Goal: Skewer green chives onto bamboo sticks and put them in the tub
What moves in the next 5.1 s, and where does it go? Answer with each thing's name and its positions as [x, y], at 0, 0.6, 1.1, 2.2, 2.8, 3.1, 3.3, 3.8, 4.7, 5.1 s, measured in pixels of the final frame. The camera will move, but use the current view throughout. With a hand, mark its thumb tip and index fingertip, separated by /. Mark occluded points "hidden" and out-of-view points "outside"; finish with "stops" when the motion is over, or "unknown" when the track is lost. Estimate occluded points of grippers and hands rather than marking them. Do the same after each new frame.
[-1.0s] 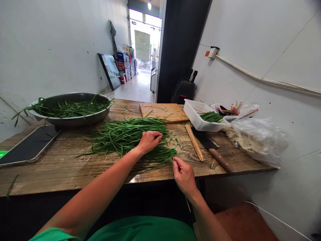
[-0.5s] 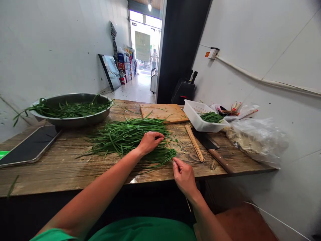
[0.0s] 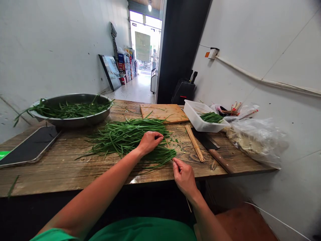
green chive strand: [152, 140] [156, 150] hidden hidden hidden hidden hidden hidden hidden hidden
green chive strand: hidden hidden hidden [153, 139] [153, 140] [153, 140] [153, 140] [156, 145] hidden hidden
left hand: [162, 138]/[164, 138] [168, 145]/[169, 147] [162, 144]/[161, 146] [163, 138]/[165, 140] [163, 138]/[165, 141] [163, 138]/[165, 140] [163, 138]/[165, 140] [167, 145]/[169, 146] [161, 139]/[164, 138] [164, 138]/[164, 139]

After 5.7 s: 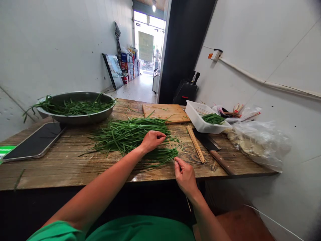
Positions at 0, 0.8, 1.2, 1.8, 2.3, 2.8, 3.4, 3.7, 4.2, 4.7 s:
left hand: [165, 138]/[167, 138] [165, 138]/[167, 138] [166, 139]/[168, 139] [164, 144]/[162, 144] [160, 141]/[159, 144] [165, 137]/[166, 138] [162, 134]/[164, 136] [164, 136]/[165, 139] [166, 138]/[167, 140] [166, 138]/[168, 139]

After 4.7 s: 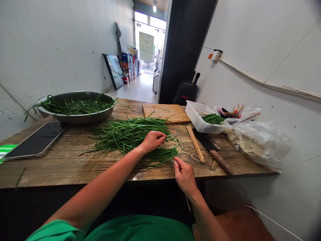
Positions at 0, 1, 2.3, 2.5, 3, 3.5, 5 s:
green chive strand: [154, 139] [154, 139] [154, 139] [154, 139] [155, 140] [157, 149] hidden
left hand: [166, 138]/[168, 139] [166, 138]/[167, 139] [165, 138]/[167, 139] [165, 138]/[166, 139] [165, 138]/[167, 139] [168, 149]/[170, 149] [163, 127]/[160, 129]

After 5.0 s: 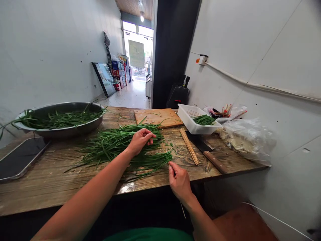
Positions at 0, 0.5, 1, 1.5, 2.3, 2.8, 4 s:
green chive strand: [145, 139] [147, 143] [148, 143] [149, 144] [147, 145] [148, 146] hidden
left hand: [154, 134]/[152, 135] [158, 142]/[159, 141] [157, 143]/[159, 140] [159, 144]/[161, 142] stops

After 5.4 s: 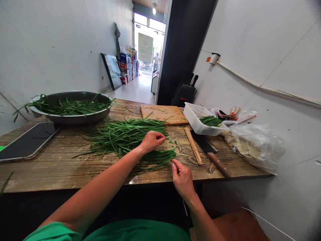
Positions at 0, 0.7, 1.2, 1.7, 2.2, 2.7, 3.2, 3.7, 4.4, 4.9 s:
left hand: [165, 139]/[166, 140] [162, 138]/[161, 139] [159, 143]/[158, 144] [164, 139]/[164, 140] [164, 139]/[165, 140] [163, 139]/[164, 140] [163, 140]/[165, 140] [166, 145]/[167, 145] [158, 143]/[157, 145] [161, 142]/[163, 140]

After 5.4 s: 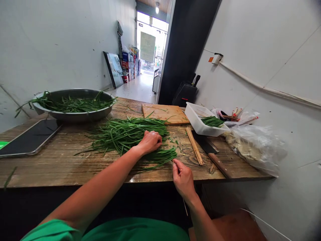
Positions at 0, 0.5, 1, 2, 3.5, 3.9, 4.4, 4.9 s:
left hand: [161, 143]/[160, 145] [163, 139]/[165, 139] [164, 139]/[165, 140] [167, 144]/[167, 146] [166, 140]/[165, 144] [165, 139]/[165, 142] [165, 140]/[167, 142] [166, 143]/[168, 143]

